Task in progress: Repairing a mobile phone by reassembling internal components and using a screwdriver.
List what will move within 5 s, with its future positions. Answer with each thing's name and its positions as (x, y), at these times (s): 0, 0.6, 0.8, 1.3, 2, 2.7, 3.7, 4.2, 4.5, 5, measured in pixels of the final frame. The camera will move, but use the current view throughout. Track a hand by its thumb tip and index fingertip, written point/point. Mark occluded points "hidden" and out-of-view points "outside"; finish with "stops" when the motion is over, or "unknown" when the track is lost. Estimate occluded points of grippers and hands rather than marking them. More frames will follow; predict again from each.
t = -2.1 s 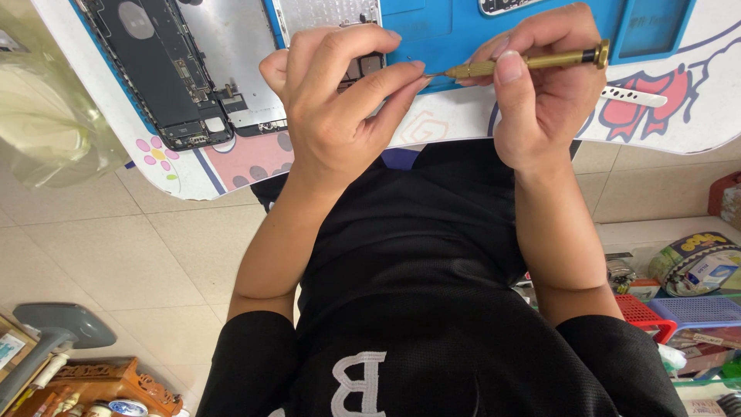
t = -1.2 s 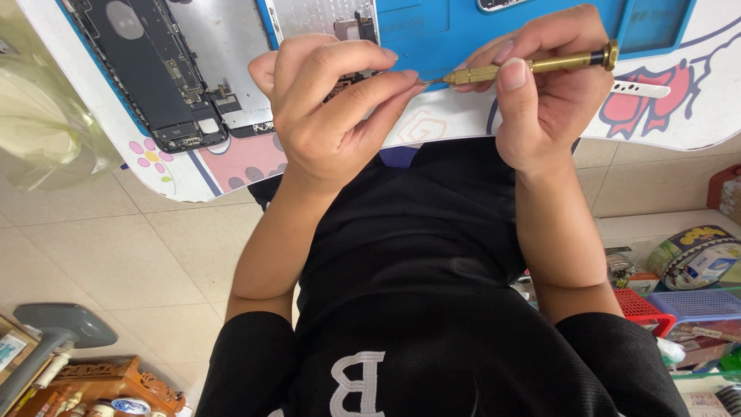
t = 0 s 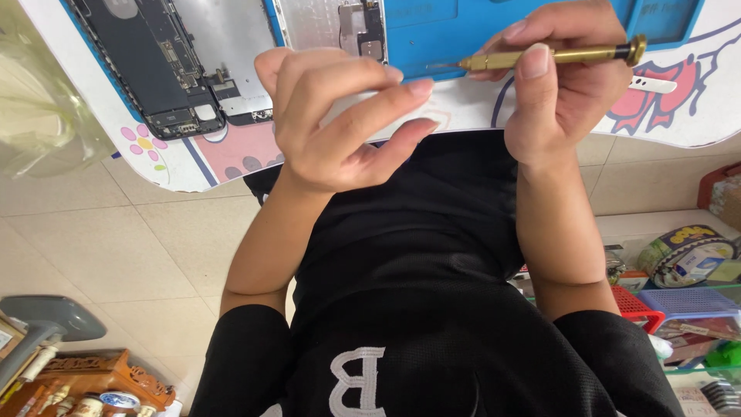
gold precision screwdriver with black band: (549, 57) (480, 55) (443, 80) (417, 99) (405, 116) (375, 118) hidden hidden hidden (458, 62)
left hand: (437, 116)/(419, 85) (291, 117)/(309, 83) (290, 116)/(308, 80) (310, 105)/(311, 67) (314, 107)/(316, 72) (361, 116)/(334, 107) (333, 178)/(286, 85) (301, 153)/(262, 71) (291, 151)/(262, 76) (294, 116)/(275, 70)
right hand: (534, 49)/(532, 38) (437, 56)/(454, 46) (395, 79)/(408, 64) (373, 91)/(387, 75) (361, 100)/(373, 89) (358, 108)/(376, 102) (354, 140)/(358, 136) (355, 112)/(370, 118) (346, 116)/(355, 116) (420, 82)/(438, 72)

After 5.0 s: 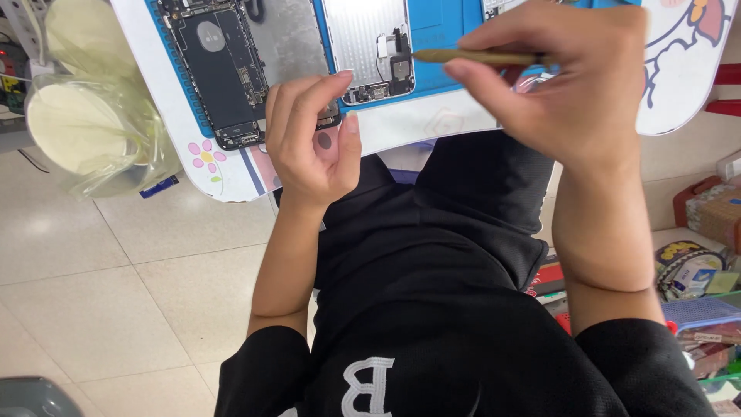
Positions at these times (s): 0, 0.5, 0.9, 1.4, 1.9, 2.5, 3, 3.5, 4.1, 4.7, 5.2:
gold precision screwdriver with black band: (486, 57) (511, 44) (506, 42) (506, 43) (506, 65) (504, 70) (512, 67) (510, 65) (515, 75) (419, 86) (403, 88)
left hand: (353, 115)/(344, 78) (349, 110)/(346, 80) (350, 109)/(346, 86) (357, 105)/(353, 85) (446, 76)/(414, 40) (430, 71)/(420, 59) (431, 73)/(425, 66) (431, 73)/(425, 67) (360, 77)/(368, 46) (314, 95)/(336, 67) (317, 95)/(336, 63)
right hand: (459, 74)/(472, 65) (504, 38)/(512, 30) (491, 36)/(492, 31) (490, 35)/(492, 34) (494, 71)/(499, 54) (493, 77)/(497, 58) (506, 75)/(505, 58) (502, 72)/(501, 55) (509, 79)/(509, 63) (397, 94)/(401, 79) (377, 99)/(388, 81)

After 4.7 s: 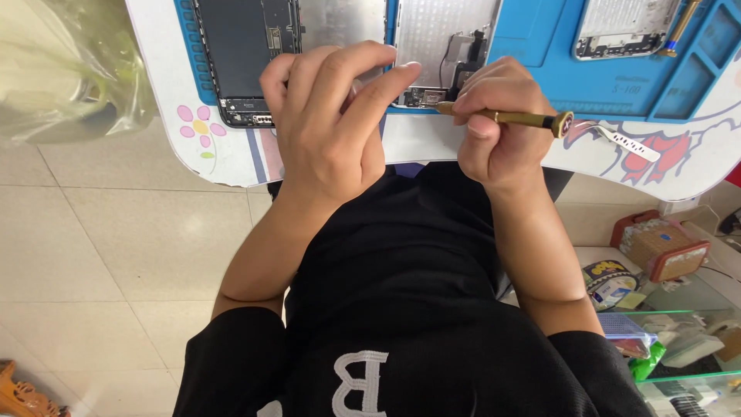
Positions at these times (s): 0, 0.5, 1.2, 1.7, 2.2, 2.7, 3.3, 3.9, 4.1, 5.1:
gold precision screwdriver with black band: (500, 116) (482, 114) (478, 124) (482, 133) (531, 102) (528, 107) (525, 103) (487, 115) (482, 117) (523, 105)
left hand: (369, 93)/(408, 66) (372, 93)/(408, 60) (371, 96)/(410, 59) (374, 95)/(411, 60) (431, 113)/(415, 88) (429, 106)/(423, 93) (441, 112)/(428, 93) (374, 109)/(407, 74) (372, 109)/(404, 77) (424, 109)/(420, 82)
right hand: (474, 121)/(476, 97) (450, 122)/(460, 95) (440, 131)/(454, 103) (441, 141)/(455, 109) (514, 117)/(507, 85) (513, 121)/(502, 89) (505, 116)/(495, 89) (441, 121)/(463, 94) (436, 122)/(458, 94) (502, 126)/(495, 89)

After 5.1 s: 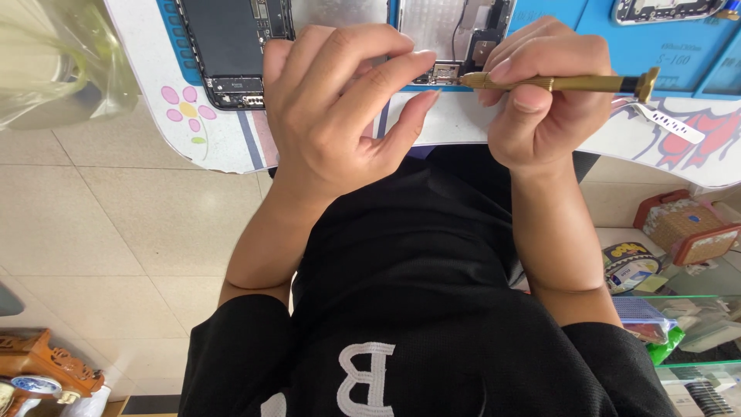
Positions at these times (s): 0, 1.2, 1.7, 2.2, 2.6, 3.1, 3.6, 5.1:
gold precision screwdriver with black band: (549, 83) (548, 86) (546, 83) (500, 111) (495, 112) (494, 117) (487, 121) hidden
left hand: (432, 89)/(427, 58) (446, 79)/(428, 79) (449, 89)/(430, 78) (438, 105)/(438, 46) (432, 106)/(437, 48) (430, 106)/(439, 52) (426, 106)/(438, 57) (401, 123)/(400, 46)
right hand: (522, 110)/(515, 64) (526, 108)/(513, 66) (516, 108)/(509, 65) (450, 119)/(468, 81) (443, 124)/(464, 79) (440, 126)/(462, 85) (431, 122)/(451, 90) (437, 109)/(512, 113)

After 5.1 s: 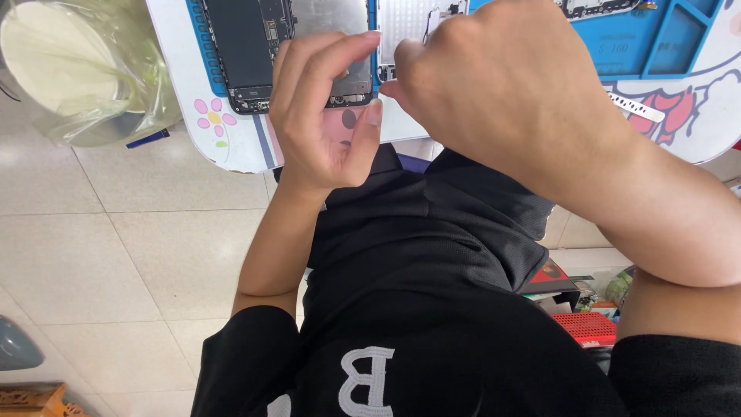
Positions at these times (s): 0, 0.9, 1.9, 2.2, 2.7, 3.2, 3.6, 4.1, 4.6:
gold precision screwdriver with black band: hidden hidden (659, 8) (554, 36) (538, 53) (582, 52) (580, 67) (633, 12) outside
left hand: (379, 101)/(369, 40) (377, 101)/(365, 50) (370, 87)/(377, 57) (388, 64)/(393, 27) (405, 61)/(408, 36) (403, 65)/(408, 42) (420, 39)/(423, 18) (431, 29)/(431, 15) (440, 34)/(434, 20)
right hand: (406, 91)/(463, 86) (422, 74)/(434, 81) (621, 29)/(620, 25) (541, 42)/(560, 14) (529, 45)/(533, 32) (602, 53)/(576, 50) (606, 64)/(572, 62) (657, 18)/(583, 50) outside

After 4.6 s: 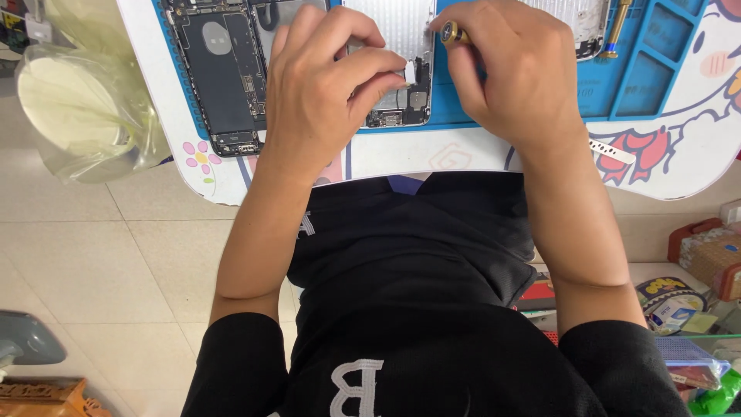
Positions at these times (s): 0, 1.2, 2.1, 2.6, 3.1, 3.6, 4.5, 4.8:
gold precision screwdriver with black band: (454, 35) (458, 47) (460, 81) (406, 103) (471, 102) (588, 92) (566, 100) (555, 100)
left hand: (402, 84)/(395, 73) (406, 85)/(400, 75) (400, 85)/(398, 78) (394, 81)/(395, 66) (399, 91)/(395, 76) (394, 92)/(392, 69) (380, 79)/(391, 63) (394, 88)/(404, 79)
right hand: (469, 45)/(448, 42) (461, 46)/(447, 19) (458, 55)/(449, 48) (415, 90)/(424, 86) (473, 104)/(482, 92) (579, 91)/(542, 84) (600, 106)/(557, 90) (584, 101)/(542, 90)

